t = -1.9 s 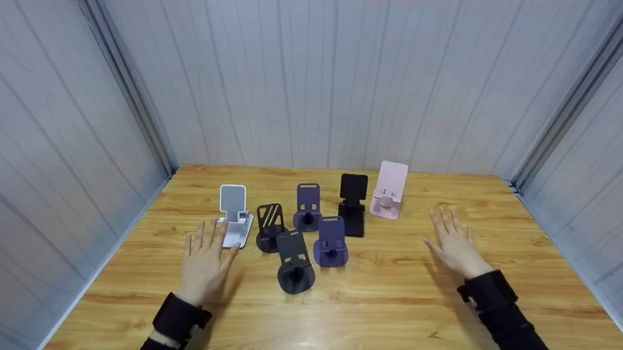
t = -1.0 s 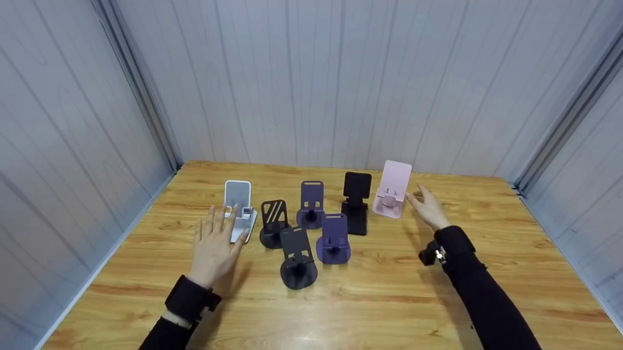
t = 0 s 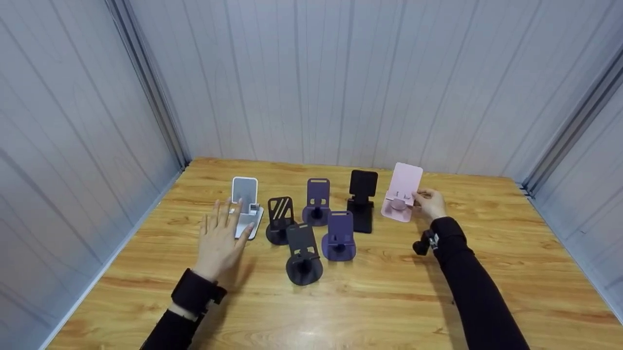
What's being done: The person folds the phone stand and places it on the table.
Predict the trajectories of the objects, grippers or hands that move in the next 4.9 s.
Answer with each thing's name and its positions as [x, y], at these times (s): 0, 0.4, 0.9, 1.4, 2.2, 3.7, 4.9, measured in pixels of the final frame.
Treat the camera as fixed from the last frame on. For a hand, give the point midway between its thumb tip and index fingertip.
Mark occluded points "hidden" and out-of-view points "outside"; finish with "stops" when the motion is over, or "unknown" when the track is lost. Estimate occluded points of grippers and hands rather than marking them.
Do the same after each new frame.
pink phone stand: [402, 193] [405, 199] [403, 215] stops
left hand: [243, 212] [243, 211] [253, 208] [300, 203] [375, 226] [386, 227] [385, 224]
right hand: [410, 193] [411, 200] [412, 216] [412, 218] [413, 214] [416, 211] [414, 217]

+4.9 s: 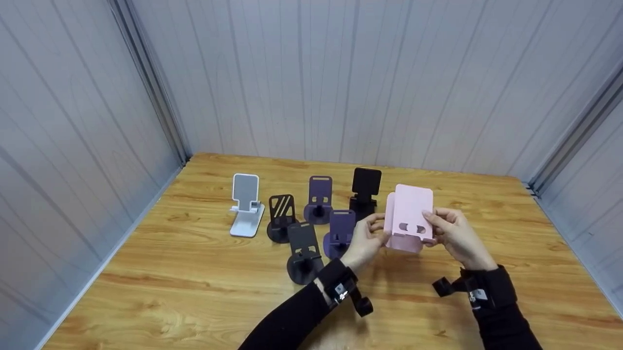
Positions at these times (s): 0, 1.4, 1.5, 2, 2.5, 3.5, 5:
left hand: [388, 223] [384, 215] [384, 215] [388, 211] [386, 215] [387, 218] [363, 201]

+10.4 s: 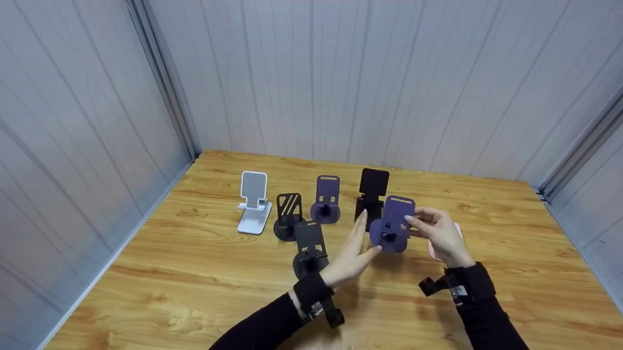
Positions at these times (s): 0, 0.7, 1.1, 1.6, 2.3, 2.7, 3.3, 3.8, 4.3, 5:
right hand: [401, 216] [404, 215] [405, 215] [405, 213] [408, 218] [410, 217] [412, 221] [408, 227] [408, 231] [406, 217]

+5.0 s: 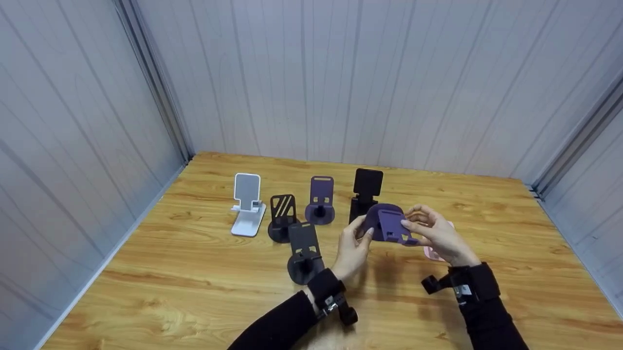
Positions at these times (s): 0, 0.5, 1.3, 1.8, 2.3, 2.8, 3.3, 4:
left hand: [371, 221] [372, 220] [376, 223] [383, 224] [383, 224] [382, 227] [381, 224] [376, 208]
right hand: [399, 217] [395, 217] [396, 224] [395, 227] [395, 226] [393, 226] [391, 228] [402, 214]

